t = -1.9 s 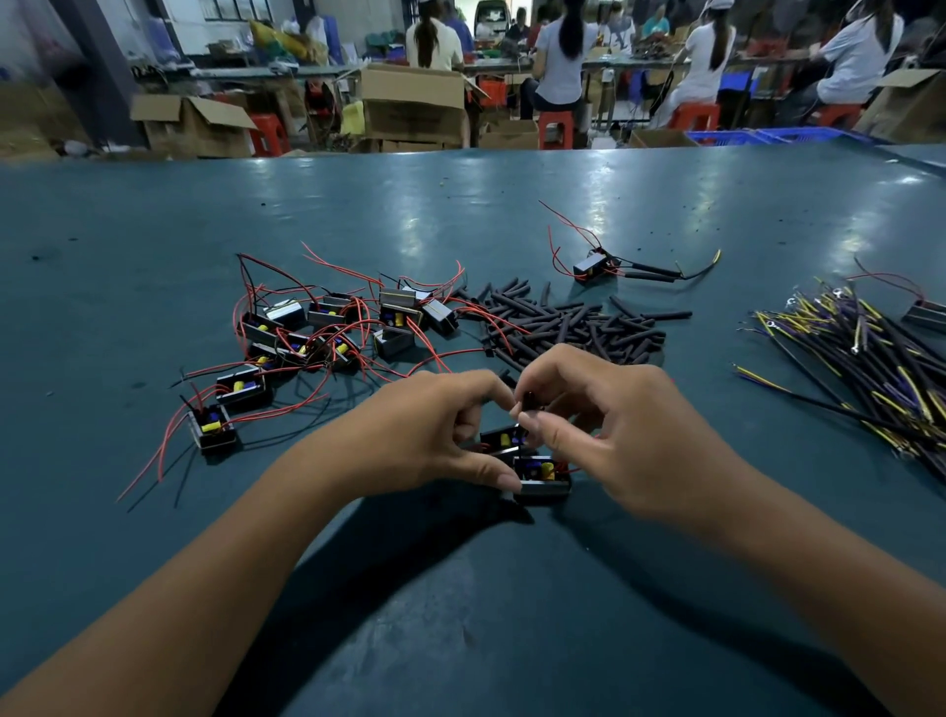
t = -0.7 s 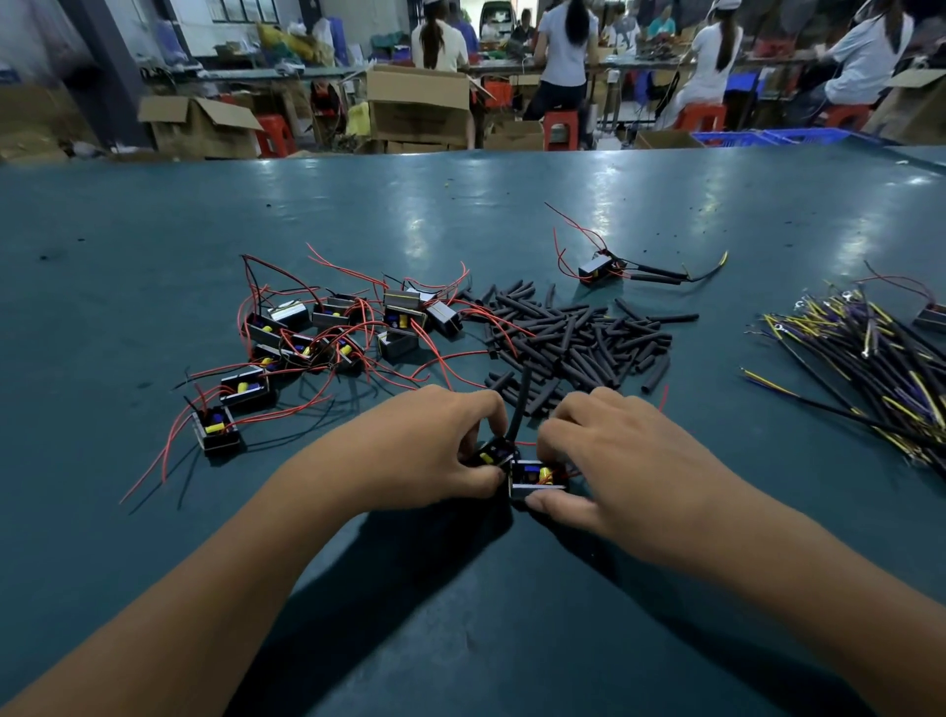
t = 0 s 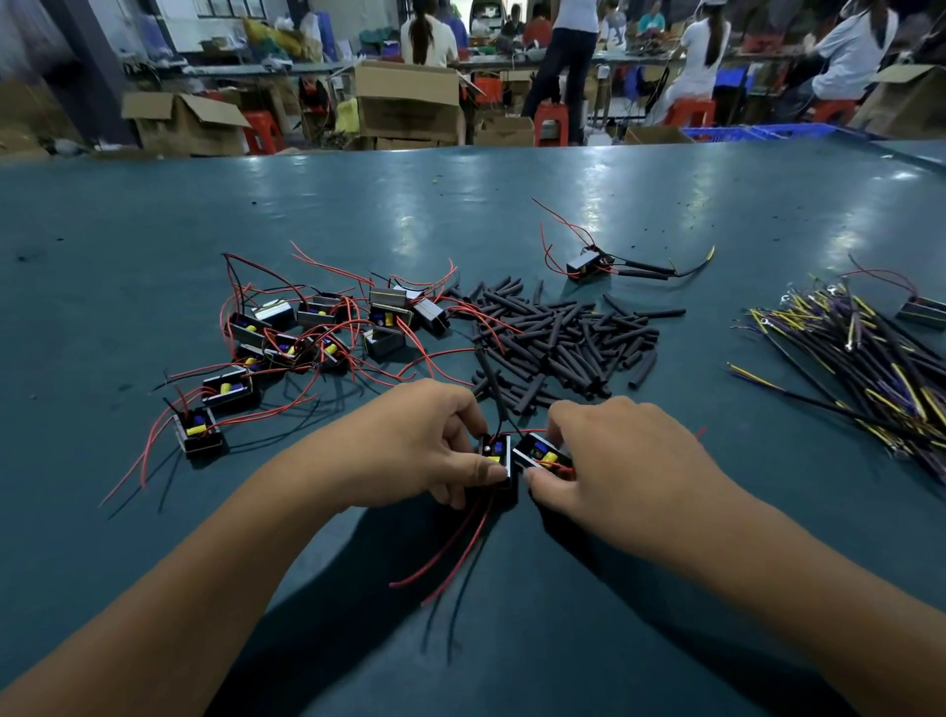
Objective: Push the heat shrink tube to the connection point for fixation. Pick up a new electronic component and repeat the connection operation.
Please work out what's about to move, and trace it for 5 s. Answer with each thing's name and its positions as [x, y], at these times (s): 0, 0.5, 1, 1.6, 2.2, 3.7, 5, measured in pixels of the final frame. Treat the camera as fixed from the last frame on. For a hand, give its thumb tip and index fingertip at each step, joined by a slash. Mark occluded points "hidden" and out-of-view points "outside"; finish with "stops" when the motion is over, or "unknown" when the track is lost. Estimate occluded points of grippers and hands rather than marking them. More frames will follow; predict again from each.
small black electronic module with red wires: [497, 455] [488, 454] [482, 453] [495, 475] [485, 473] [484, 474] [492, 481]
small black electronic module with red wires: [544, 457] [526, 465] [519, 456] [554, 481] [547, 470] [545, 467] [543, 458]
black heat shrink tube: [489, 380] [494, 387] [473, 380] [501, 406] [504, 402] hidden hidden
left hand: [508, 466]/[487, 441] [506, 469]/[481, 442] [501, 469]/[473, 439] [483, 476]/[514, 444] [515, 433]/[512, 433] [526, 431]/[514, 428] [525, 449]/[504, 434]
right hand: [517, 460]/[558, 444] [501, 494]/[541, 457] [494, 478]/[556, 469] [560, 416]/[572, 414] [561, 403]/[579, 395] [509, 401]/[522, 408] [546, 400]/[558, 421]

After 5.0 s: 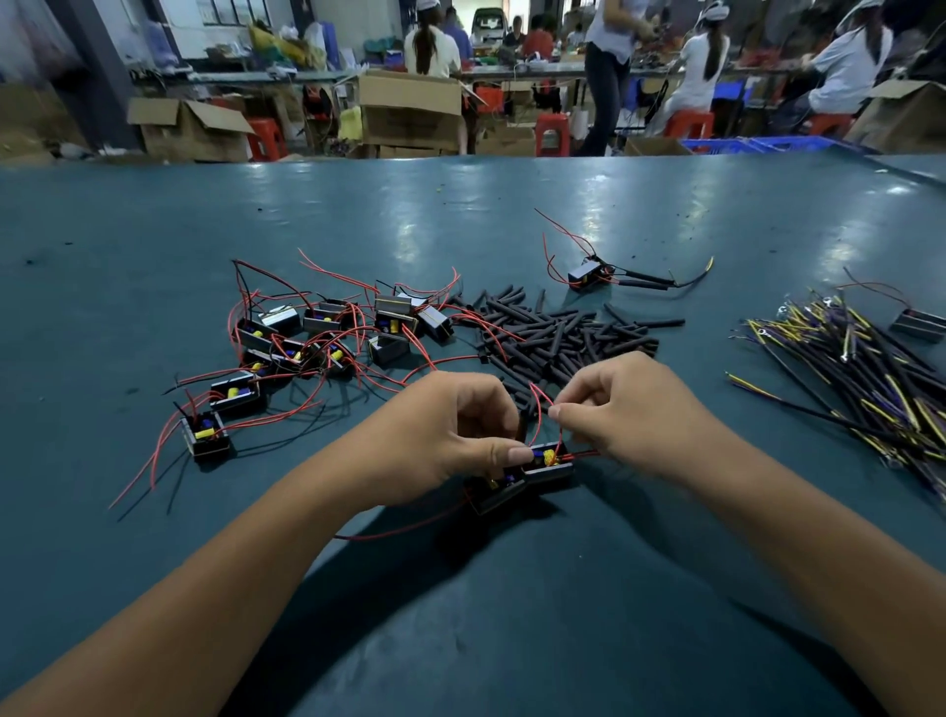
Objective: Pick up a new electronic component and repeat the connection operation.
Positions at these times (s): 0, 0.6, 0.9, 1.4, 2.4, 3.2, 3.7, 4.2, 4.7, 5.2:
small black electronic module with red wires: [497, 486] [513, 481] [520, 478] hidden hidden hidden hidden hidden hidden hidden
small black electronic module with red wires: [547, 464] [548, 459] [548, 457] [551, 460] [558, 468] [560, 476] [553, 476] [554, 478] [551, 487] [550, 489]
black heat shrink tube: hidden hidden hidden hidden [634, 315] [639, 345] [642, 364] hidden hidden hidden
left hand: [529, 456]/[509, 441] [550, 406]/[533, 449] [539, 403]/[532, 426] [575, 435]/[549, 462] [570, 430]/[589, 426] [582, 430]/[592, 419] [579, 422]/[588, 428] [579, 427]/[589, 430] [591, 416]/[594, 413] [576, 412]/[577, 418]
right hand: [549, 408]/[561, 428] [539, 418]/[540, 427] [561, 398]/[551, 409] [543, 344]/[532, 343] [620, 330]/[614, 292] [589, 384]/[611, 395] [610, 409]/[604, 396] [599, 401]/[614, 415] [586, 406]/[606, 423] [605, 407]/[623, 418]

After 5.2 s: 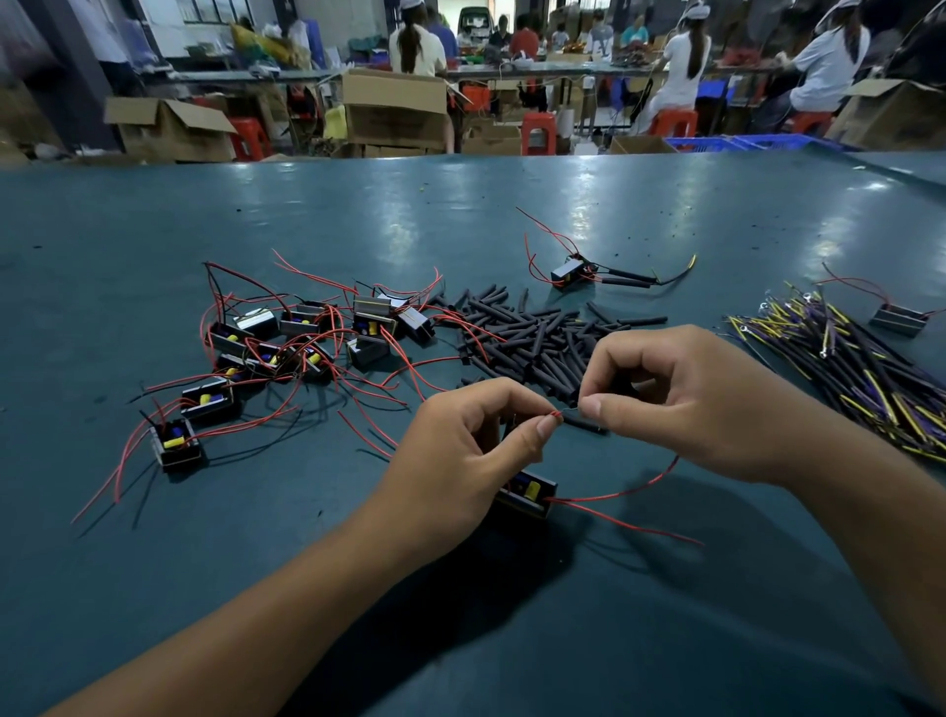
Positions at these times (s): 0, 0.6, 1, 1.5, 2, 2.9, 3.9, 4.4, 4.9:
black heat shrink tube: hidden hidden hidden hidden hidden hidden [504, 423] [517, 411] [529, 414]
black heat shrink tube: hidden [609, 360] [631, 401] [631, 406] [620, 336] [613, 349] [542, 398] [539, 423] [549, 446]
left hand: [550, 415]/[552, 421] [549, 415]/[556, 425] [548, 416]/[556, 424] [549, 414]/[557, 422] [533, 409]/[542, 418] [531, 400]/[539, 409] [507, 425]/[501, 418] [535, 425]/[519, 419] [553, 430]/[545, 424]
right hand: [580, 409]/[597, 420] [585, 408]/[583, 392] [580, 412]/[596, 414] [583, 409]/[583, 413] [608, 340]/[584, 290] [598, 342]/[602, 346] [524, 410]/[530, 408] [516, 438]/[536, 443] [542, 405]/[549, 406]

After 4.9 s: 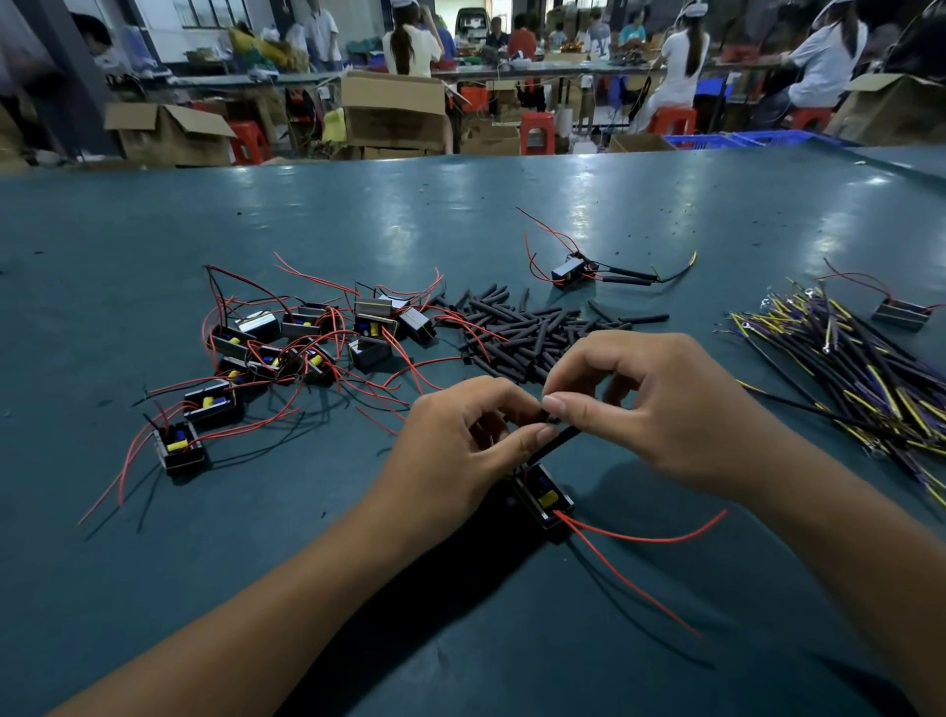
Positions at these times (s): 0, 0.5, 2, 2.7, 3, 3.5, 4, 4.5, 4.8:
small black electronic module with red wires: [544, 498] [542, 500] [520, 474] [514, 469] [529, 493] [542, 470] [553, 476] [546, 472] [534, 460]
black heat shrink tube: [532, 412] [543, 414] [497, 400] hidden hidden hidden hidden hidden hidden
black heat shrink tube: [553, 444] [564, 450] [539, 402] [528, 433] [543, 423] hidden hidden hidden hidden
black cable with yellow and purple wires: [810, 409] [810, 409] [707, 335] [671, 322] [649, 325] [622, 342] [622, 350] [605, 418] [620, 412]
left hand: [556, 428]/[548, 422] [548, 425]/[539, 428] [537, 411]/[492, 352] [582, 466]/[568, 425] [558, 537]/[564, 468] [564, 428]/[566, 439] [562, 439]/[566, 470] [545, 398]/[550, 443] [516, 364]/[524, 417]
right hand: [545, 403]/[552, 404] [547, 390]/[557, 396] [687, 316]/[699, 324] [678, 257]/[655, 269] [663, 264]/[647, 275] [633, 292]/[614, 291] [635, 291]/[618, 293] [565, 401]/[545, 380] [560, 390]/[562, 392]

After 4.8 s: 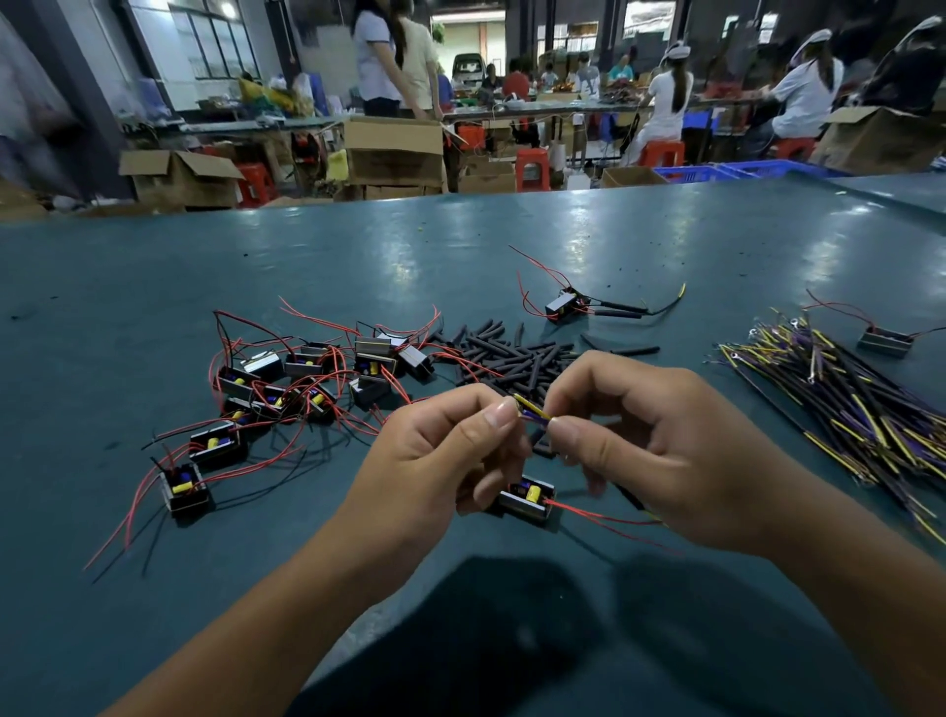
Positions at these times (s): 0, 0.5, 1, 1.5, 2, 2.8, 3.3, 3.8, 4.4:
small black electronic module with red wires: hidden [486, 497] hidden hidden hidden [483, 487] [489, 500] [475, 477] [464, 472]
black cable with yellow and purple wires: [599, 455] [604, 431] [613, 422] [621, 428] [620, 431] [622, 448] [618, 458] [637, 485] [634, 487]
left hand: [507, 405]/[515, 456] [511, 405]/[511, 424] [528, 428]/[531, 453] [537, 443]/[547, 455] [536, 454]/[539, 465] [517, 442]/[528, 442] [508, 440]/[518, 455] [526, 432]/[518, 417] [514, 437]/[528, 440]
right hand: [549, 429]/[552, 431] [553, 411]/[549, 424] [554, 419]/[555, 432] [554, 433]/[561, 446] [553, 442]/[562, 450] [539, 434]/[562, 458] [533, 435]/[544, 452] [533, 427]/[549, 449] [532, 439]/[547, 461]

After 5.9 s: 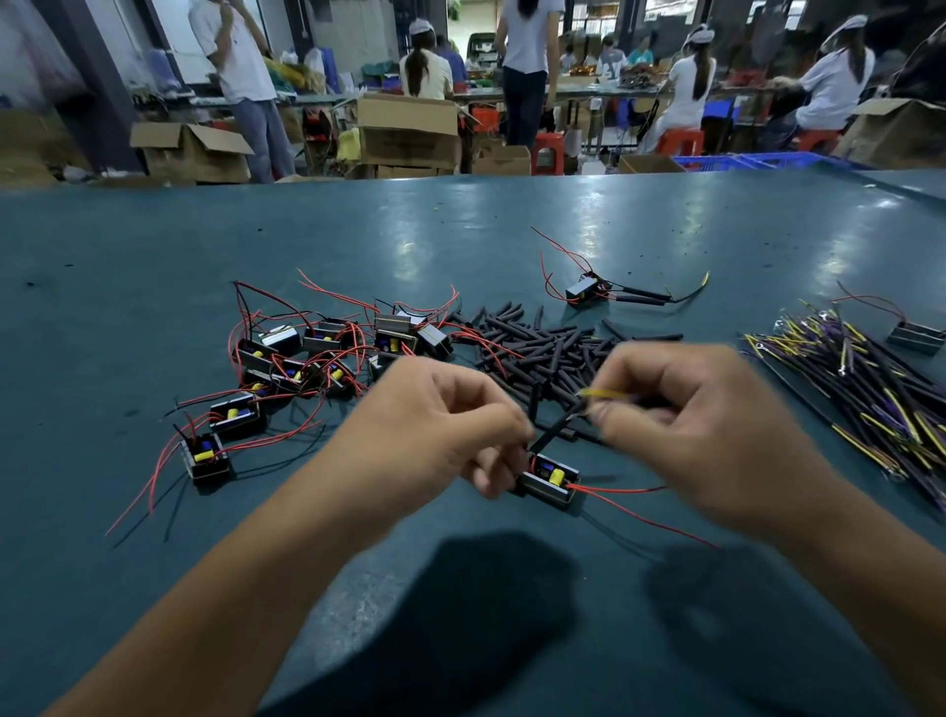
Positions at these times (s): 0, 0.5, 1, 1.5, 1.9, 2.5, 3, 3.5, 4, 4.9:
small black electronic module with red wires: hidden [502, 457] [508, 460] [505, 465] [504, 464] [517, 479] [513, 470] [508, 460] [518, 469] [515, 468]
black heat shrink tube: [534, 404] hidden hidden hidden hidden hidden hidden hidden [533, 450] [538, 453]
black cable with yellow and purple wires: [665, 414] [685, 427] [688, 442] [668, 462] [674, 476] [680, 462] [665, 440] [702, 469] [688, 450] [668, 427]
left hand: [517, 435]/[514, 453] [563, 408]/[569, 388] [578, 419]/[576, 395] [571, 406]/[555, 378] [563, 400]/[557, 403] [566, 406]/[560, 428] [561, 419]/[566, 446] [567, 408]/[558, 379] [564, 400]/[555, 413] [575, 408]/[560, 400]
right hand: [596, 412]/[609, 428] [607, 401]/[615, 422] [600, 416]/[609, 435] [596, 418]/[594, 415] [581, 411]/[588, 427] [586, 396]/[598, 418] [580, 412]/[588, 425] [603, 411]/[626, 431] [609, 383]/[605, 414] [599, 403]/[582, 411]

